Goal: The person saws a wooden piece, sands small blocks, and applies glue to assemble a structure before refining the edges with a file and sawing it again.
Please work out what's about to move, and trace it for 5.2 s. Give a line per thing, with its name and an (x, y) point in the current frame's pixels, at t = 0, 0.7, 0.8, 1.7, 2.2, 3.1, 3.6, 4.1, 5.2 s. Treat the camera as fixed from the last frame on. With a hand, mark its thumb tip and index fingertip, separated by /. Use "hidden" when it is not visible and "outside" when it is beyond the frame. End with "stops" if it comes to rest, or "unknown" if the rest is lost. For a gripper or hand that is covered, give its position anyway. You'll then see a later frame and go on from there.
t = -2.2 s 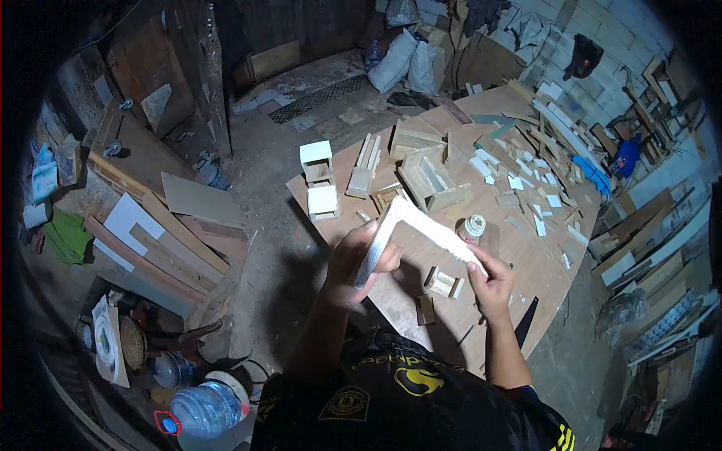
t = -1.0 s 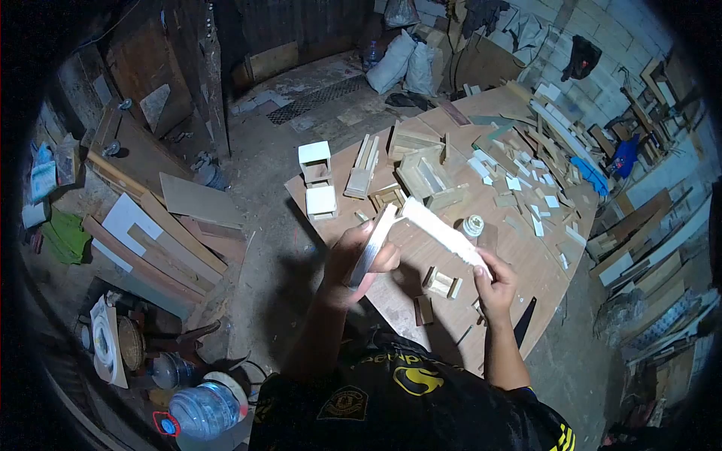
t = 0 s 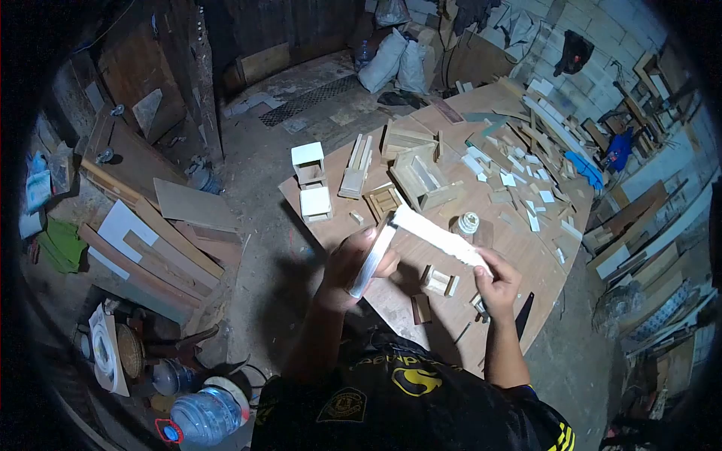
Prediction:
short wooden strip: (373, 257) (374, 247) (367, 252) (374, 233) (366, 232) (369, 234) (371, 232) (393, 233) (400, 265)
glue-coated spreader stick: (441, 238) (409, 283) (428, 238) (416, 246) (419, 254) (430, 231) (415, 266) (458, 216) hidden
left hand: (362, 235)/(370, 259) (359, 226)/(373, 250) (361, 220)/(372, 241) (362, 213)/(372, 236) (358, 210)/(369, 233) (362, 213)/(370, 237) (366, 211)/(372, 235) (391, 217)/(392, 238) (399, 262)/(398, 270)
right hand: (473, 269)/(474, 251) (451, 293)/(447, 274) (461, 267)/(462, 246) (457, 277)/(459, 260) (461, 280)/(456, 275) (465, 269)/(463, 257) (452, 286)/(443, 283) (482, 261)/(478, 250) (473, 211)/(472, 212)

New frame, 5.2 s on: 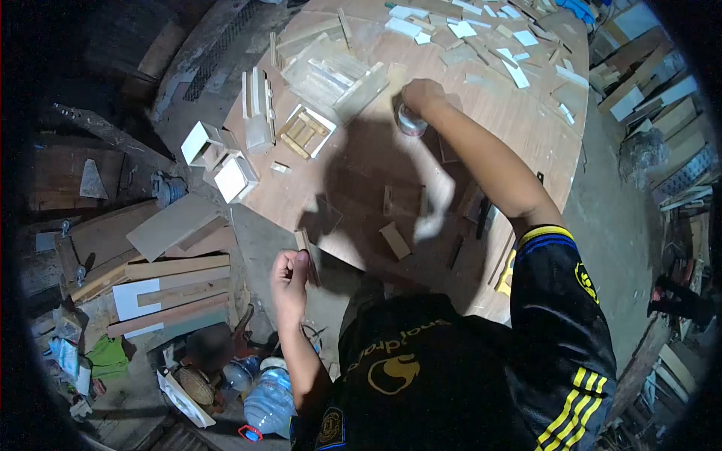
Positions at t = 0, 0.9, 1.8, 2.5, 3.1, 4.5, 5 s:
short wooden strip: (306, 255) (319, 232) (326, 213) stops
left hand: (302, 253)/(307, 261) (315, 240)/(307, 230) (308, 205)/(313, 196) stops
right hand: (411, 99)/(413, 98) (340, 227)/(334, 210) (336, 225)/(341, 217) stops

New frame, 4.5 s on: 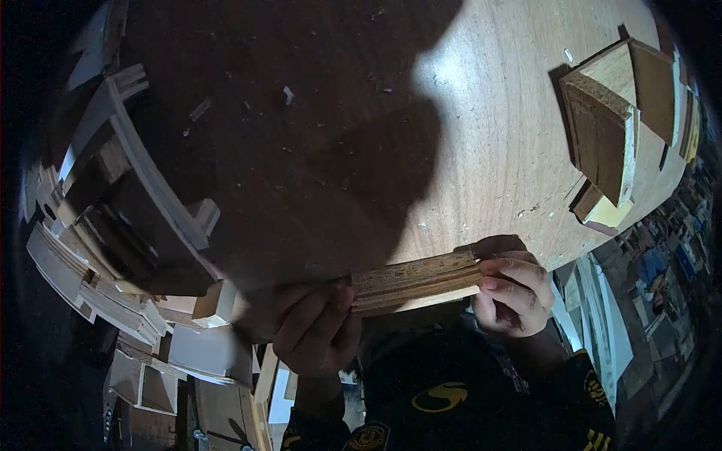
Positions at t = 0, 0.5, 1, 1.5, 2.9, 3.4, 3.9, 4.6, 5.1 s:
left hand: (352, 306)/(346, 288) (346, 302)/(343, 289) (351, 304)/(343, 291) (347, 304)/(345, 288) (342, 303)/(340, 286) (339, 303)/(340, 285) (345, 303)/(333, 278) (311, 327)/(310, 295) outside/(400, 444)
right hand: (471, 281)/(480, 279) (463, 288)/(479, 280) (465, 290)/(479, 281) (468, 285)/(478, 279) (474, 284)/(481, 283) (467, 283)/(476, 278) (472, 290)/(515, 284) (518, 289)/(521, 280) outside

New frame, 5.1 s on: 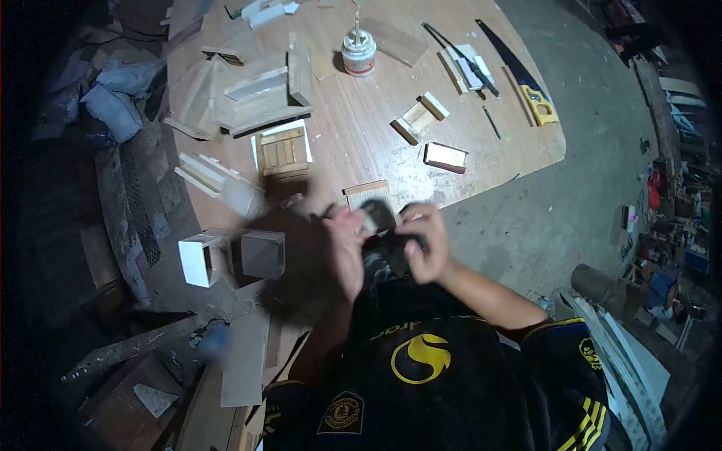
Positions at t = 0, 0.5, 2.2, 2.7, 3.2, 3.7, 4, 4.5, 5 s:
long wooden strip: (518, 96) (518, 96) (518, 96) (518, 96) (518, 96) (524, 101) (515, 142) (398, 230) (388, 228)
left hand: (331, 223)/(353, 210) (436, 236)/(483, 233) (559, 204)/(573, 183) (563, 149)/(563, 158) (538, 166)/(534, 166) (495, 229)/(492, 216) (407, 239)/(410, 230) (352, 243)/(355, 236) (352, 237)/(349, 233)
right hand: (410, 241)/(402, 226) (417, 341)/(416, 285) (567, 259)/(577, 216) (566, 173)/(564, 165) (531, 123)/(534, 108) (546, 117)/(540, 116) (534, 167)/(529, 154) (440, 229)/(433, 221) (428, 229)/(420, 220)

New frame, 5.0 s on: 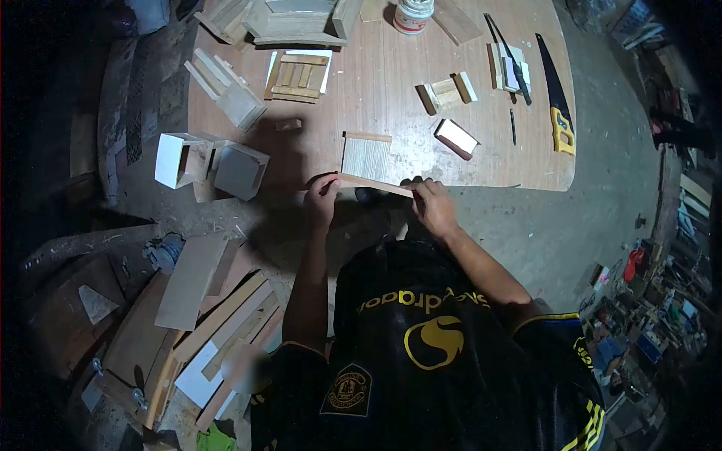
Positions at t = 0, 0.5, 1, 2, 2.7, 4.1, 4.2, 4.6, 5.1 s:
long wooden strip: (377, 185) (375, 183) (371, 182) (384, 182) (439, 177) (596, 166) (604, 174) (610, 200) (601, 203)
long black-handled file: (509, 59) (509, 59) (509, 59) (509, 59) (509, 59) (573, 61) (594, 63) (595, 202) (564, 210)
left hand: (337, 181)/(336, 177) (341, 184)/(339, 181) (339, 186)/(337, 182) (372, 184)/(366, 166) (454, 157)/(459, 144) (630, 181)/(603, 163) (641, 195)/(609, 171) (648, 227)/(612, 192) (645, 232)/(598, 193)
right hand: (417, 199)/(412, 187) (407, 193)/(404, 178) (394, 192)/(392, 178) (399, 199)/(408, 186) (429, 215)/(458, 195) (594, 104)/(583, 86) (611, 118)/(604, 98) (642, 202)/(650, 181) (624, 203)/(637, 182)

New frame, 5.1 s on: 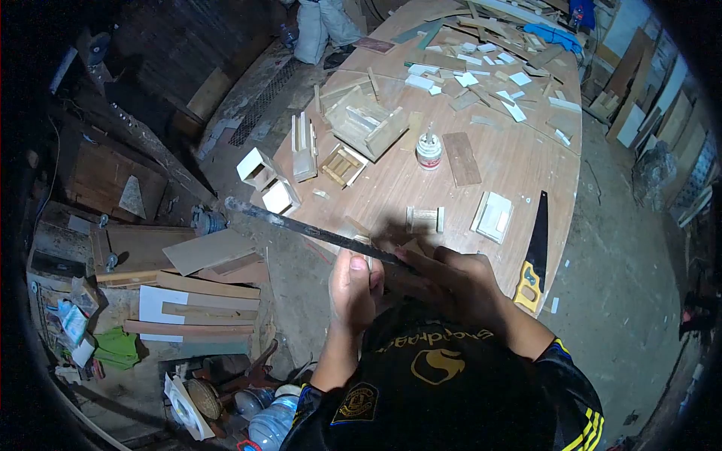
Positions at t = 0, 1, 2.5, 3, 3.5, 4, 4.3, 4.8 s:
long wooden strip: (362, 250) (353, 244) (376, 261) (355, 272) (384, 281) (366, 292) (359, 294) (344, 299)
long black-handled file: (327, 237) (316, 204) (465, 244) stops
yellow sanding block: hidden hidden (416, 255) (421, 245) (422, 217) (362, 267) (352, 268) (351, 255)
left hand: (354, 254)/(369, 248) (336, 244)/(362, 252) (366, 265)/(380, 269) (351, 277)/(360, 282) (379, 293)/(385, 285) (362, 290)/(367, 288) (352, 296)/(361, 293) (328, 304)/(356, 299)
right hand: (424, 283)/(408, 250) (433, 269)/(421, 245) (422, 268)/(426, 250) (414, 262)/(418, 244) (434, 262)/(433, 221) (409, 294)/(397, 249) (391, 297)/(378, 250) (391, 295)/(370, 249)

